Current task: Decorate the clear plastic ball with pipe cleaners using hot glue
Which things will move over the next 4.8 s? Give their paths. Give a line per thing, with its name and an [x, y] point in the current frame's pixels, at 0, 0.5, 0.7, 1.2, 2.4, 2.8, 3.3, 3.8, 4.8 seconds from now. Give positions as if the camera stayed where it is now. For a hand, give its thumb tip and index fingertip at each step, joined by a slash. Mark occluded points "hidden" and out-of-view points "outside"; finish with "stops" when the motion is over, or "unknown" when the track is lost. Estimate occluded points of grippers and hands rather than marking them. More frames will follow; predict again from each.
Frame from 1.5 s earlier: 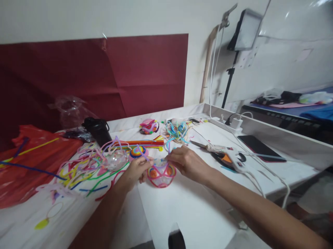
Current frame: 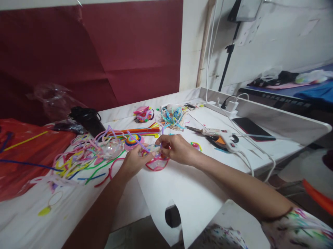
light purple pipe cleaner: [161, 142] [160, 136] [161, 134] [159, 138] [158, 141] [158, 140] [159, 138] [161, 138] [176, 132]
left hand: [154, 153]/[149, 147] [154, 152]/[150, 151] [153, 154]/[149, 153] [153, 153]/[150, 156] [149, 152]/[150, 155] [149, 153]/[150, 155] [148, 152]/[147, 157] [148, 149]/[145, 159] [151, 152]/[153, 148]
right hand: [163, 150]/[156, 146] [161, 151]/[154, 146] [161, 150]/[155, 146] [161, 150]/[153, 144] [160, 150]/[152, 141] [161, 152]/[152, 142] [161, 150]/[153, 141] [158, 145]/[155, 142] [159, 144]/[162, 147]

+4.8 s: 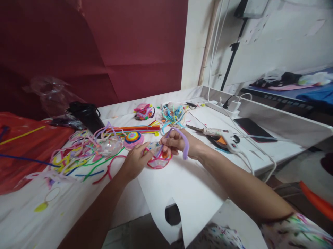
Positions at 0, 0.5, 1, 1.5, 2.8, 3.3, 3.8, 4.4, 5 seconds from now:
light purple pipe cleaner: [178, 131] [170, 136] [165, 138] [172, 131] hidden [169, 128] stops
white hot glue gun with orange trigger: [223, 135] [223, 135] [223, 135] [223, 135] [223, 135] [222, 134] [235, 135] [196, 140] [193, 146]
right hand: [160, 142]/[162, 146] [158, 144]/[166, 148] [157, 146]/[164, 149] [166, 134]/[168, 136] [253, 136]/[245, 135] [219, 142]/[230, 145] [229, 158]/[243, 157] [196, 156]/[210, 160] [191, 161]/[199, 171]

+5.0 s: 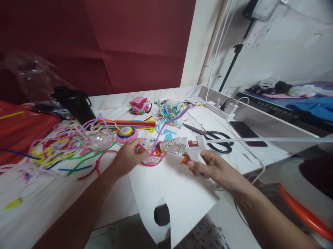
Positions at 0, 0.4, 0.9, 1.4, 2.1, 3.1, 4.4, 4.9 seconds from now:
light purple pipe cleaner: [166, 124] [165, 124] [163, 123] [164, 124] [164, 123] [166, 132] stops
right hand: [187, 162]/[194, 172] [186, 166]/[197, 178] [186, 166]/[197, 177] [186, 165]/[200, 177] [184, 164]/[195, 174] [183, 165]/[195, 174] [189, 164]/[204, 174] [190, 164]/[204, 173]

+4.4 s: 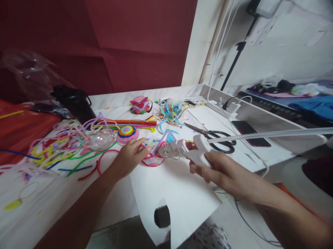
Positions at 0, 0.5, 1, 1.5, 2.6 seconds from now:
white hot glue gun with orange trigger: [189, 149] [190, 148] [190, 148] [190, 147] [191, 140]
right hand: [192, 165]/[207, 175] [193, 165]/[207, 174] [192, 163]/[204, 173] [193, 163]/[201, 172] [194, 155]/[199, 162]

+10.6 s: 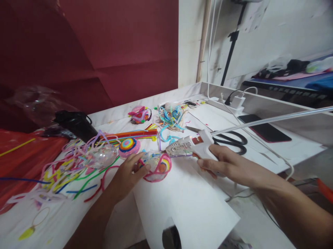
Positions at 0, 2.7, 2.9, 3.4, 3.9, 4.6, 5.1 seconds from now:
light purple pipe cleaner: [159, 138] [174, 149] [170, 121] [164, 114] [153, 121] [148, 128] [145, 138]
white hot glue gun with orange trigger: [195, 144] [205, 143] stops
right hand: [196, 161]/[208, 170] [196, 147]/[193, 151] [187, 137]/[190, 137] [155, 163]/[159, 159] [150, 167]/[160, 169] [153, 166]/[160, 170] [157, 164]/[159, 170]

